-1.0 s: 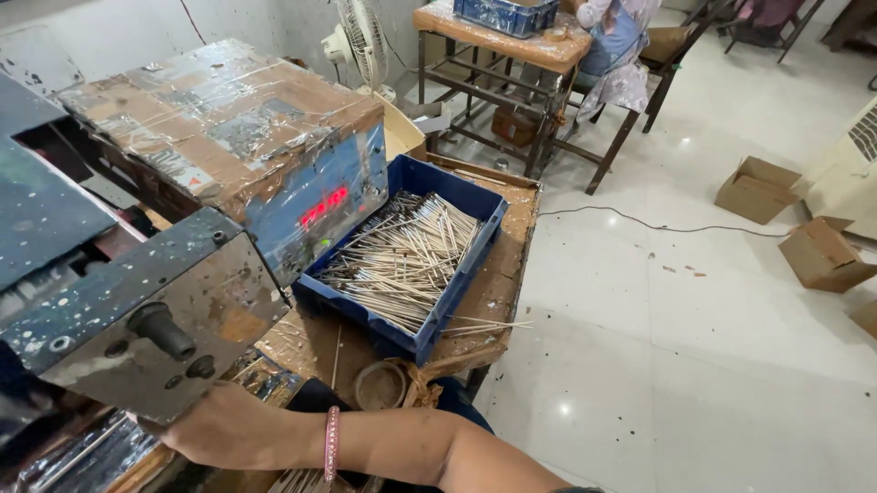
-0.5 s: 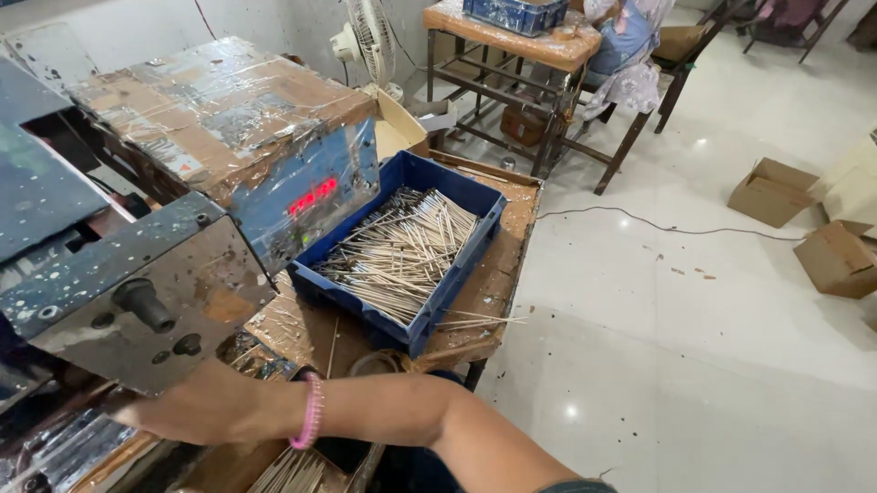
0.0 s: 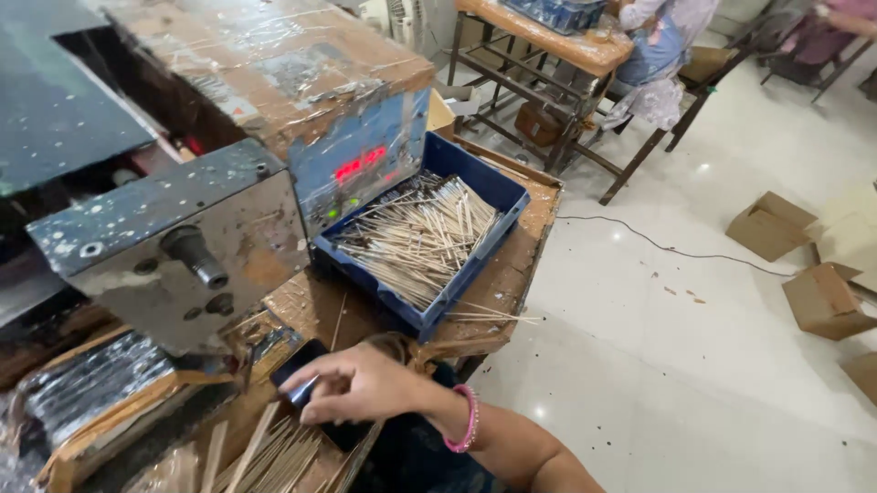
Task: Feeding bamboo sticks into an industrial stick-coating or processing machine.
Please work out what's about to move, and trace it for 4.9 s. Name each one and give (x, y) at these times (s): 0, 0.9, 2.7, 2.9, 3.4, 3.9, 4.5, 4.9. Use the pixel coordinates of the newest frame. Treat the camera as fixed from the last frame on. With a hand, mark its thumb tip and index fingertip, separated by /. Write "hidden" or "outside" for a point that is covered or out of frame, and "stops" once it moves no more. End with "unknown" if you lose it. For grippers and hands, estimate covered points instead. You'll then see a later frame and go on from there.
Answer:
bundle of bamboo sticks: (178, 475) outside hidden hidden hidden outside outside outside
single bamboo stick: hidden hidden hidden hidden hidden hidden (11, 447) outside
left hand: (222, 477)/(229, 465) outside outside unknown
right hand: (317, 392)/(306, 371) (154, 381)/(106, 376) unknown

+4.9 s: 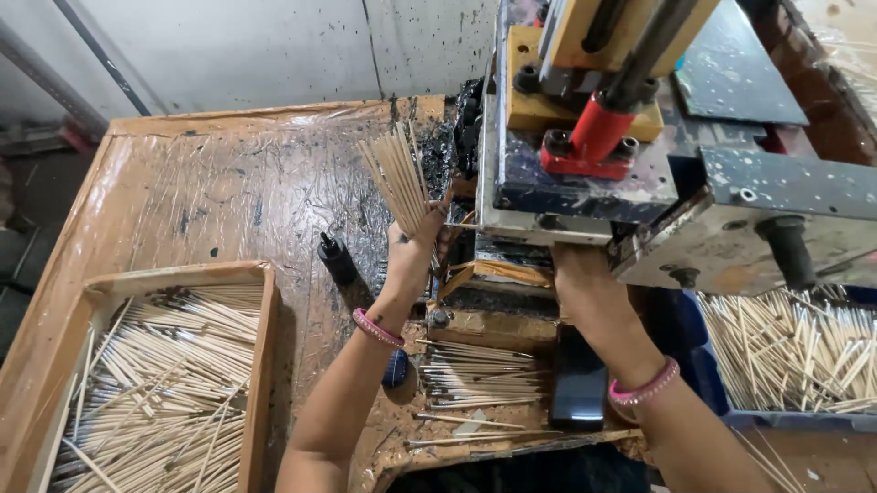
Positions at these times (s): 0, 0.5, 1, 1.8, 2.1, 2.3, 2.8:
bundle of bamboo sticks: (400, 185) (353, 281) (435, 262) (404, 175) (373, 253) (337, 334) (479, 335)
single bamboo stick: (473, 226) (734, 348) hidden hidden hidden hidden hidden
single bamboo stick: hidden hidden (523, 322) (468, 222) (542, 231) (672, 311) hidden
left hand: (439, 213)/(447, 213) (400, 298)/(404, 299) (459, 298)/(463, 298) (437, 206)/(448, 200) (400, 270)/(401, 270) (355, 338)/(350, 330) (482, 369)/(487, 359)
right hand: (565, 267)/(550, 231) (735, 372)/(740, 357) (589, 341)/(585, 326) (561, 260)/(547, 230) (559, 261)/(551, 244) (688, 337)/(691, 321) (598, 364)/(589, 355)

